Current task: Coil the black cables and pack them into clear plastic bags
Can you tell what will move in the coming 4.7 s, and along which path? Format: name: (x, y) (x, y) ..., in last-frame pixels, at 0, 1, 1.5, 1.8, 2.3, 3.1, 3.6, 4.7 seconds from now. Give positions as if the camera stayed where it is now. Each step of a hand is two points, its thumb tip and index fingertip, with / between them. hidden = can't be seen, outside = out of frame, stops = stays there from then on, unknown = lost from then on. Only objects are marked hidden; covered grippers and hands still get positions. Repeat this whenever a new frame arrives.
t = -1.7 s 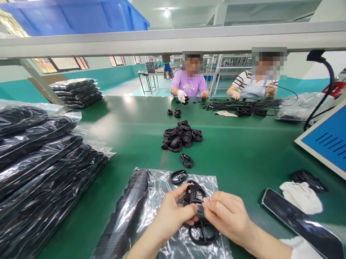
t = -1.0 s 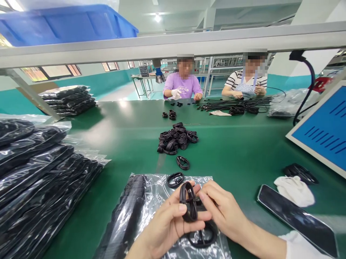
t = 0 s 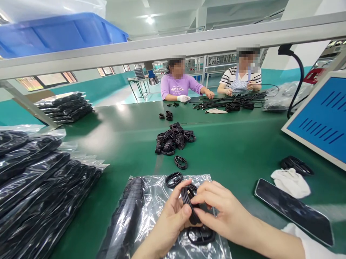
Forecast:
coiled black cable: (190, 203) (191, 219) (187, 198) (191, 195) (190, 200) (192, 214) (187, 208) (191, 187)
left hand: (192, 204)/(190, 180) (193, 237)/(195, 196) (201, 211)/(185, 175) (183, 191)/(188, 181) (189, 202)/(191, 181) (195, 233)/(201, 198) (192, 226)/(192, 192) (189, 196)/(182, 179)
right hand: (197, 207)/(193, 208) (201, 209)/(194, 213) (193, 203)/(186, 189) (199, 196)/(189, 185) (196, 199)/(199, 185) (203, 208)/(204, 211) (199, 188)/(197, 189) (200, 181)/(193, 192)

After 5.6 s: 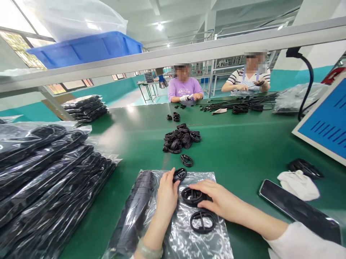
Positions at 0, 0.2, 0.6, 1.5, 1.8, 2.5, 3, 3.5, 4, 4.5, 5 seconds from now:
coiled black cable: (179, 176) (180, 172) (194, 189) (192, 202) (193, 192) (197, 190) stops
coiled black cable: (187, 160) (187, 160) (187, 160) (187, 160) (187, 160) (187, 160) (187, 161) (183, 183) (187, 196) (184, 202) (185, 199)
left hand: (179, 181)/(177, 169) (177, 175)/(178, 170) (199, 203)/(193, 172) (191, 216)/(199, 189) (205, 206)/(194, 174) (194, 202)/(186, 171) (200, 216)/(187, 175) (180, 189)/(179, 167) (192, 208)/(190, 181) (181, 211)/(190, 182) (185, 212)/(190, 180)
right hand: (199, 206)/(189, 189) (203, 207)/(191, 184) (198, 192)/(198, 197) (201, 193)/(200, 198) (200, 187)/(195, 186) (198, 195)/(200, 191) (193, 167)/(193, 171) (188, 195)/(186, 199) (191, 200)/(197, 207) (192, 190)/(197, 199) (192, 200)/(187, 201)

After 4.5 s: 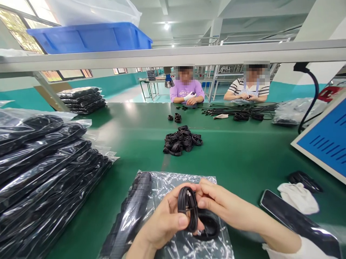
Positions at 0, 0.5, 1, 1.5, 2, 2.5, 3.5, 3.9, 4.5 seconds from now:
coiled black cable: (188, 209) (191, 206) (189, 208) (189, 207) (186, 194) (201, 194) stops
coiled black cable: (207, 227) (207, 227) (207, 227) (207, 227) (207, 227) (205, 225) (202, 187) (203, 186) (201, 188)
left hand: (190, 221)/(197, 188) (195, 222)/(197, 186) (188, 221)/(196, 185) (190, 224)/(194, 186) (189, 202)/(183, 177) (206, 203)/(199, 185) (199, 200)/(192, 186) (194, 195)/(193, 190) (205, 219)/(195, 182)
right hand: (198, 196)/(202, 207) (200, 209)/(194, 210) (205, 205)/(202, 211) (202, 198)/(204, 207) (221, 182)/(211, 186) (215, 244)/(212, 228) (205, 198)/(202, 182) (205, 197)/(203, 180) (205, 199)/(202, 185)

